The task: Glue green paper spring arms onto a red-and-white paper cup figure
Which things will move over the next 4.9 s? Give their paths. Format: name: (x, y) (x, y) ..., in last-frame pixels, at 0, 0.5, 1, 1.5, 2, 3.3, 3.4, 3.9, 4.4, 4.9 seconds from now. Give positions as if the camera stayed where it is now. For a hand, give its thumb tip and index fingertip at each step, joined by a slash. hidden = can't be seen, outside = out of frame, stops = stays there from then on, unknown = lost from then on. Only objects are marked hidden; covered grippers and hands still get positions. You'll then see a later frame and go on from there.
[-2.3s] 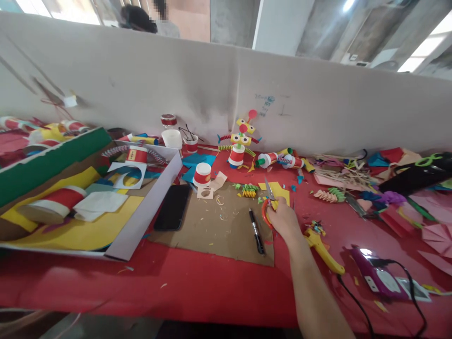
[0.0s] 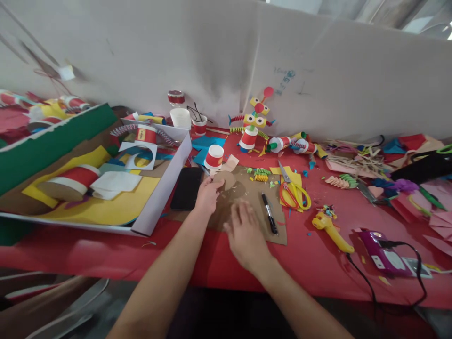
brown cardboard disc: (225, 181) (226, 180) (227, 181) (247, 208) (245, 209) (247, 209) (249, 208) (256, 207) stops
black marker pen: (269, 213) (269, 213) (269, 213) (269, 212) (279, 211) (255, 176) stops
yellow hot glue gun: (331, 230) (331, 230) (331, 230) (331, 230) (331, 230) (331, 230) (331, 230) (331, 230) (326, 222) (342, 218)
left hand: (226, 179)/(222, 176) (229, 180)/(223, 176) (229, 180)/(226, 176) (225, 181)/(228, 177) (251, 204)/(251, 195) (249, 224)/(255, 204) (252, 221)/(257, 200) (243, 195)/(246, 195) (247, 210)/(256, 196) (243, 214)/(243, 214)
right hand: (222, 226)/(229, 207) (214, 233)/(216, 213) (227, 234)/(217, 229) (271, 220)/(268, 210) (268, 223)/(272, 214) (258, 215)/(254, 214) (265, 231)/(260, 230) (329, 236)/(338, 221) (327, 232)/(333, 218) (328, 224)/(327, 224)

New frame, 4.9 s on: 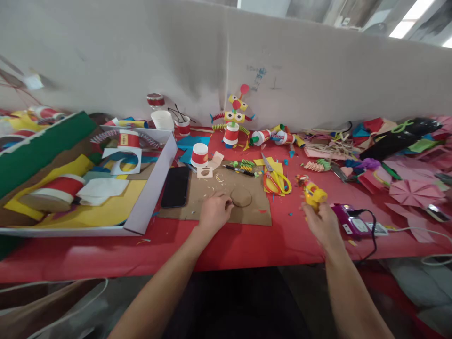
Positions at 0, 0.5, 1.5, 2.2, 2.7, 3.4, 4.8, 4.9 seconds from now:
yellow hot glue gun: (314, 196) (278, 199) (277, 208) (265, 184) (260, 184) (262, 183) (271, 188) (272, 188)
left hand: (231, 205)/(231, 205) (223, 203)/(230, 201) (213, 194)/(220, 193) (247, 215)/(245, 202) stops
right hand: (303, 203)/(304, 204) (268, 202)/(264, 205) (272, 207)/(267, 209) (262, 187)/(263, 200) (255, 185)/(260, 198) (256, 185)/(264, 198) (264, 190)/(271, 202) (265, 190)/(273, 203)

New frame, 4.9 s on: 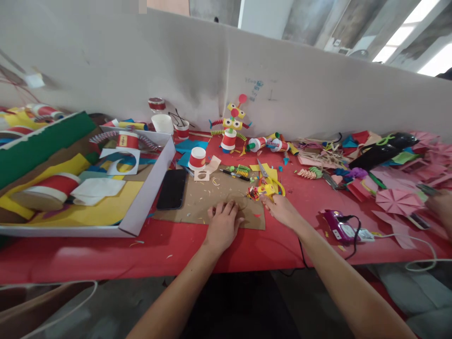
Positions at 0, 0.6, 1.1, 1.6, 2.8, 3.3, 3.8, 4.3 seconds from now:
yellow hot glue gun: (266, 191) (267, 194) (266, 198) (265, 200) (262, 195) (244, 184) (241, 183) (238, 186)
left hand: (241, 217)/(239, 205) (241, 217)/(239, 206) (241, 217)/(240, 205) (241, 217)/(239, 205) (231, 217)/(229, 205) (233, 221)/(227, 205) stops
right hand: (260, 194)/(267, 207) (262, 198)/(269, 213) (263, 201)/(271, 217) (262, 203)/(267, 215) (257, 199)/(265, 213) (238, 187)/(247, 201) (233, 187)/(242, 200) (231, 191)/(241, 202)

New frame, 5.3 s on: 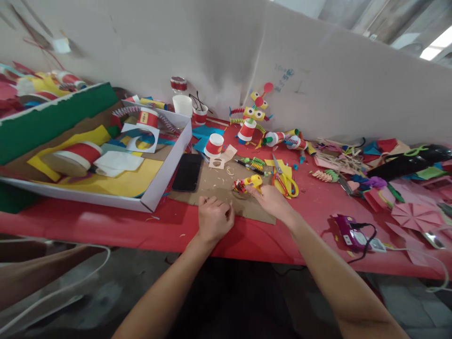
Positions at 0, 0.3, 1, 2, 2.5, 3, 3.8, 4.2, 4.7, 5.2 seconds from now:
yellow hot glue gun: (252, 183) (254, 185) (255, 186) (258, 191) (260, 190) (262, 191) (264, 191) stops
left hand: (231, 205)/(227, 216) (222, 201)/(223, 214) stops
right hand: (245, 186)/(253, 198) (248, 189)/(256, 202) (248, 189)/(256, 200) (252, 195)/(258, 206) (253, 195)/(259, 206) (255, 195)/(261, 204) (259, 195)/(264, 207) stops

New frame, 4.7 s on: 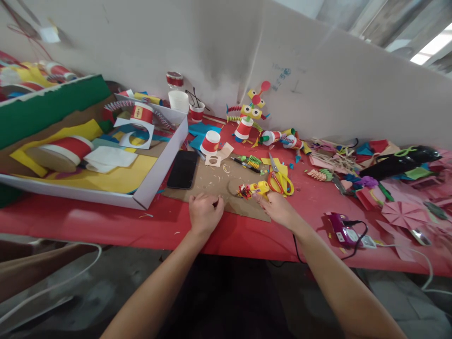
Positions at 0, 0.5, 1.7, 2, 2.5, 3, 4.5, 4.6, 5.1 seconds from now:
yellow hot glue gun: (258, 188) (261, 189) (268, 190) (269, 188) (268, 187) (269, 185) (290, 185) (296, 191) (302, 205)
left hand: (219, 197)/(218, 210) (219, 197)/(217, 211) (244, 208)/(241, 190) (245, 209)/(240, 196) (245, 208)/(241, 194) (245, 208)/(242, 191) (235, 184)/(229, 180) (215, 173)/(215, 172) (216, 149)/(208, 130)
right hand: (252, 192)/(259, 204) (255, 192)/(260, 206) (261, 194)/(263, 202) (262, 193)/(266, 203) (261, 191)/(264, 198) (262, 189)/(265, 198) (283, 188)/(284, 199) (293, 195)/(296, 198) (302, 209)/(307, 201)

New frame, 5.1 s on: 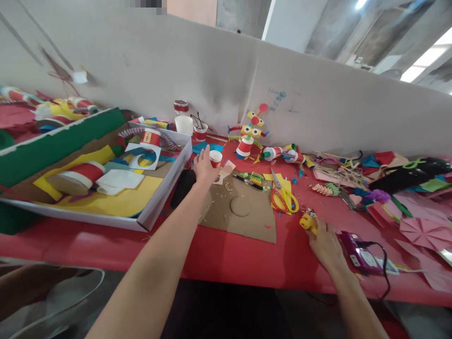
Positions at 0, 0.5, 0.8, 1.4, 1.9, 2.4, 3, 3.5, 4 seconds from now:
red-and-white paper cup: (215, 160) (247, 185) (250, 194) (249, 197) (248, 199) (246, 199) (250, 181) (255, 186) (255, 189)
left hand: (219, 168)/(211, 150) (246, 189)/(243, 170) (249, 200)/(250, 181) (247, 203)/(249, 186) (246, 206)/(248, 190) (229, 175)/(229, 169) (247, 195)/(246, 173) (246, 203)/(248, 175) (253, 207)/(248, 167)
right hand: (310, 228)/(315, 218) (282, 196)/(277, 184) (251, 199)/(247, 186) (248, 202)/(246, 191) (248, 205)/(246, 195) (245, 207)/(248, 195) (250, 197)/(256, 181) (253, 202)/(257, 177) (253, 203)/(256, 176)

